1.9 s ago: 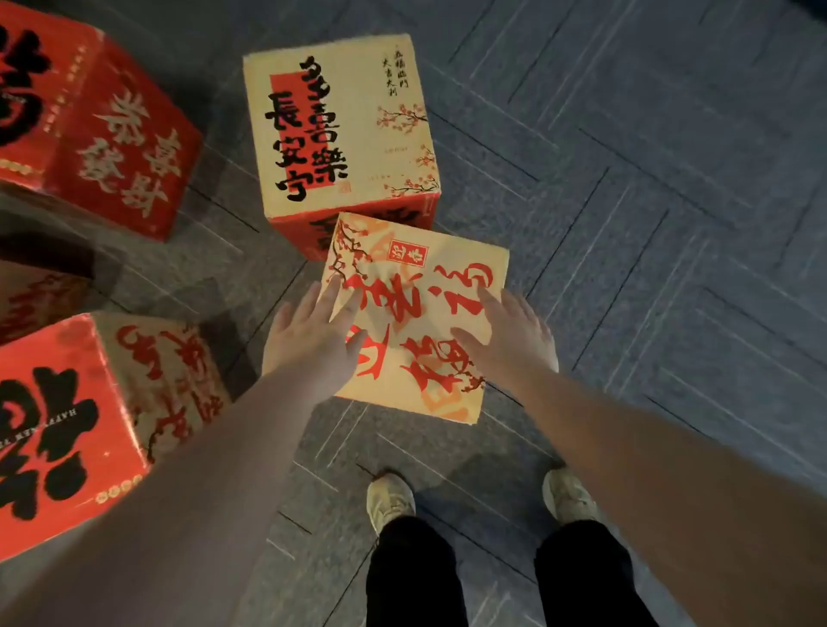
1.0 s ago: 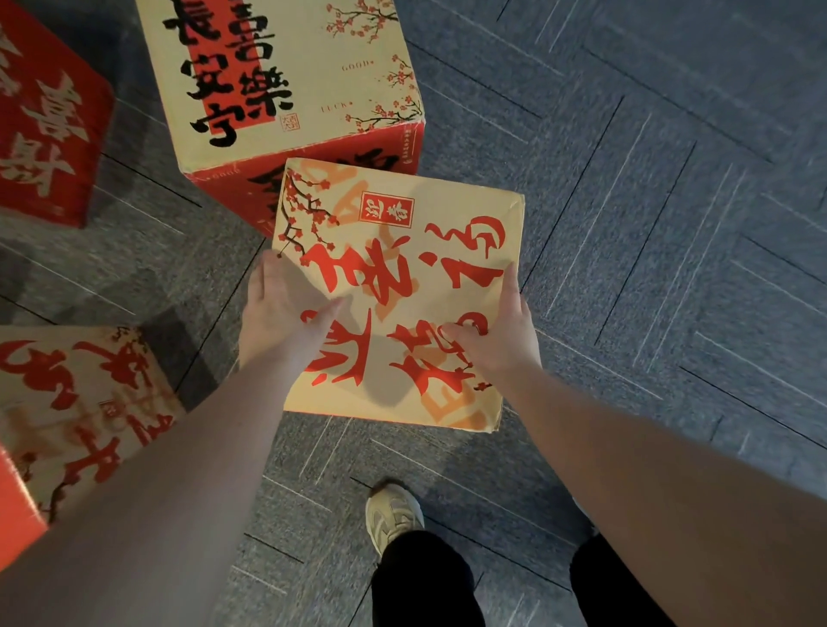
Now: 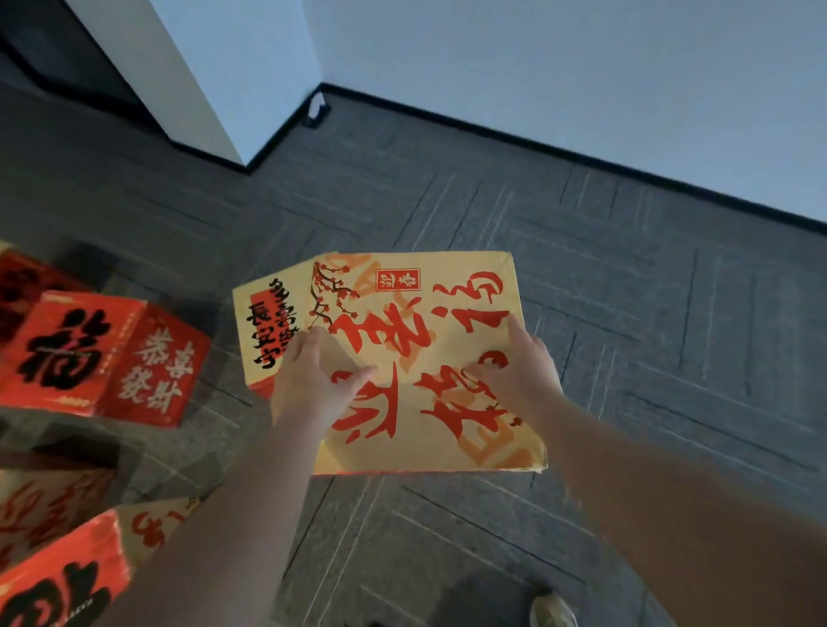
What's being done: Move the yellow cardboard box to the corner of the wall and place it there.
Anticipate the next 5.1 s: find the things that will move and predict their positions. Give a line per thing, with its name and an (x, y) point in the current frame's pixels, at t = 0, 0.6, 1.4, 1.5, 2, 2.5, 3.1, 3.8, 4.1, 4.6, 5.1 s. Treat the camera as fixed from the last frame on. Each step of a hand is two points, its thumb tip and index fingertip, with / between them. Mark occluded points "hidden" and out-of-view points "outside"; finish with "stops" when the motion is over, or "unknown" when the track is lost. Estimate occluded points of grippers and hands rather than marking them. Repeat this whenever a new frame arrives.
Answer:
yellow cardboard box with red calligraphy: (424, 362) (389, 91) outside outside outside outside outside outside outside outside outside
left hand: (375, 363)/(312, 321) (312, 119)/(206, 97) outside outside outside outside outside outside outside outside outside
right hand: (464, 353)/(501, 310) (441, 79)/(472, 13) outside outside outside outside outside outside outside outside outside

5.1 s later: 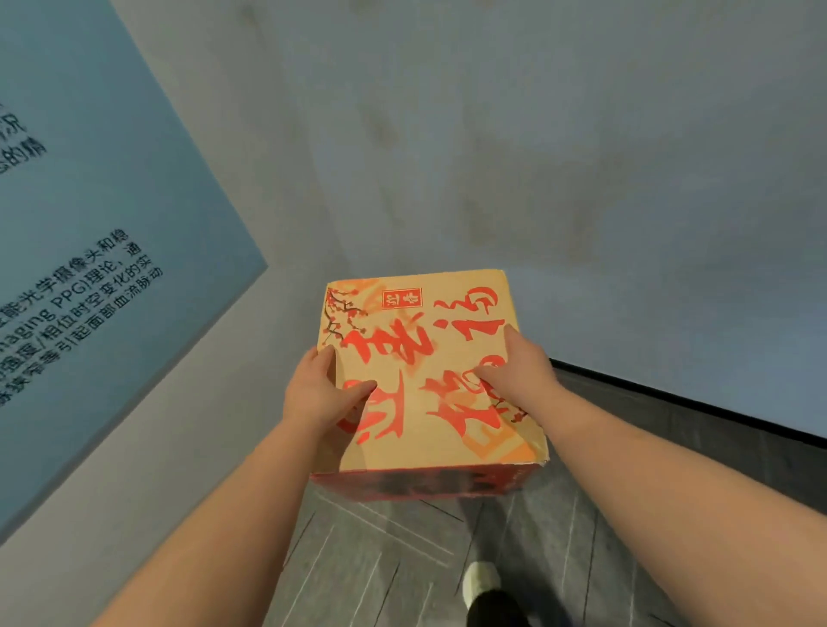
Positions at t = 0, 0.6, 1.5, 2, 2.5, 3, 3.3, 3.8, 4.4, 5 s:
yellow cardboard box with red calligraphy: (424, 380) (397, 324) (395, 340) (388, 328) (383, 324) (383, 324) (379, 323) (377, 323) stops
left hand: (378, 372)/(340, 347) (353, 292)/(340, 280) (364, 320)/(355, 306) (360, 309)/(352, 296) (356, 306)/(349, 292) (355, 308)/(345, 295) (352, 307)/(343, 295) (349, 305)/(343, 300) (351, 300)/(347, 290) (352, 293)/(348, 283)
right hand: (474, 364)/(486, 341) (402, 293)/(418, 282) (394, 325)/(407, 316) (391, 314)/(403, 306) (388, 312)/(403, 304) (386, 312)/(403, 302) (383, 311)/(400, 300) (378, 310)/(397, 299) (375, 308)/(388, 302) (394, 285)/(392, 281)

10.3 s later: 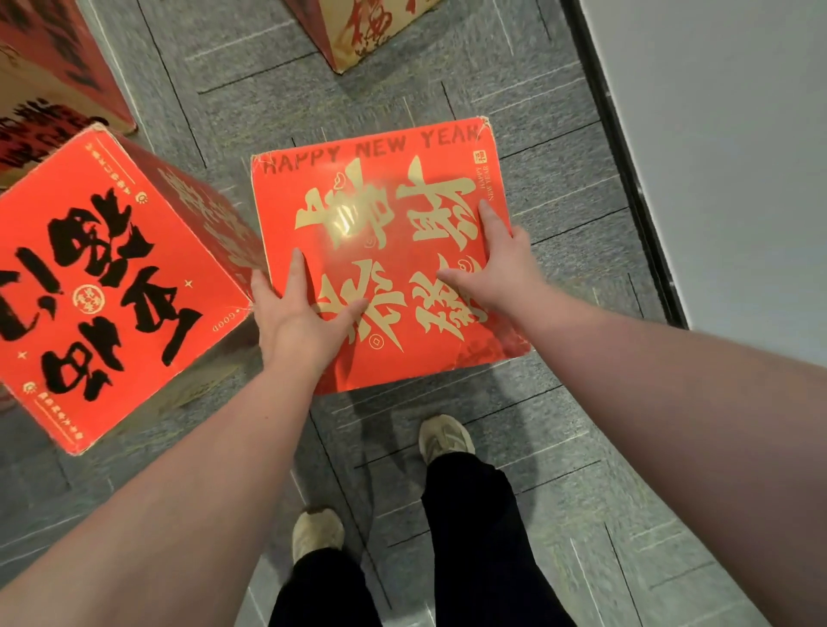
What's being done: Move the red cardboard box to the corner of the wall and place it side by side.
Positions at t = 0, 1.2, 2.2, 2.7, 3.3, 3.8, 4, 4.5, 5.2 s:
red cardboard box with gold calligraphy: (390, 255) (633, 534) outside outside outside outside outside outside outside
left hand: (362, 293)/(290, 244) outside outside outside outside outside outside outside outside
right hand: (439, 267)/(488, 194) outside outside outside outside outside outside outside outside

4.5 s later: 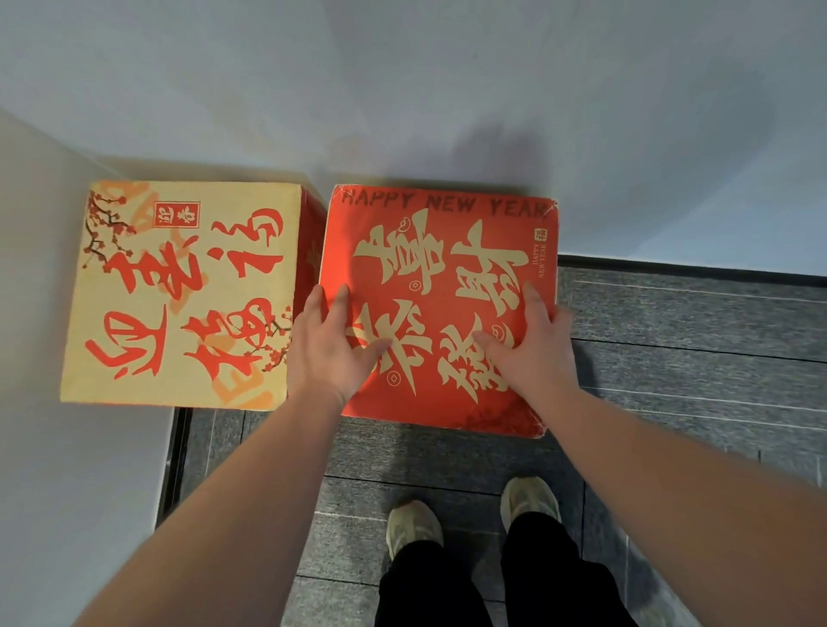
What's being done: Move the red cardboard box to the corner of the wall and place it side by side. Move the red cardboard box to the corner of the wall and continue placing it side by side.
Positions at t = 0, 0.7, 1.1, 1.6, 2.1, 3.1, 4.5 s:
red cardboard box with gold calligraphy: (437, 308) (423, 301) (420, 299) (407, 299) (395, 289) stops
left hand: (389, 329)/(338, 276) (353, 334)/(298, 277) (352, 336)/(298, 276) (371, 322)/(321, 257) (294, 380)/(214, 323) outside outside
right hand: (476, 326)/(531, 277) (447, 324)/(500, 273) (447, 325)/(500, 272) (451, 335)/(495, 278) (375, 361)/(392, 290) outside outside

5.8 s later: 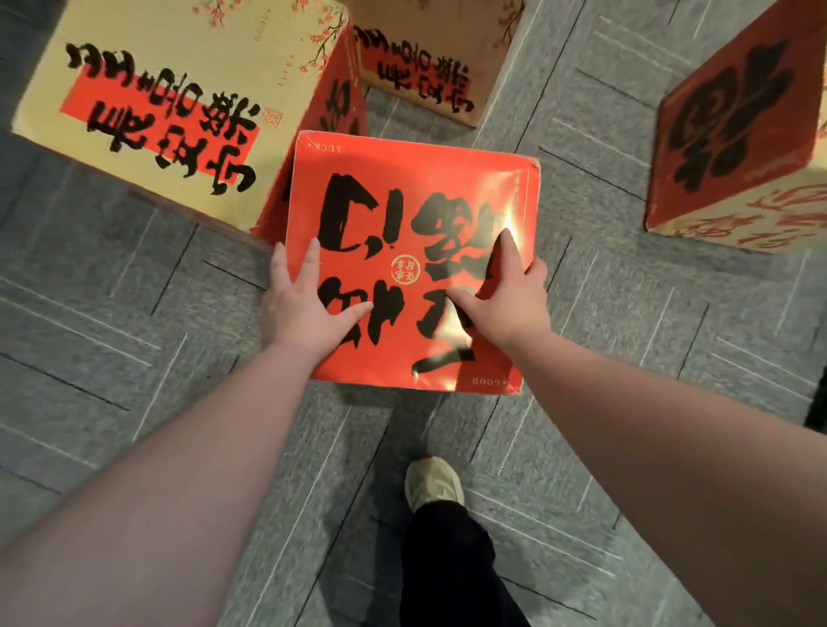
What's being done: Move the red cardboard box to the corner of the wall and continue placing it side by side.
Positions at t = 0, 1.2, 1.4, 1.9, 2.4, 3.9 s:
red cardboard box with black calligraphy: (408, 265) (173, 443) (96, 528) outside outside outside
left hand: (366, 297)/(309, 233) outside outside outside outside outside
right hand: (447, 284)/(508, 224) outside outside outside outside outside

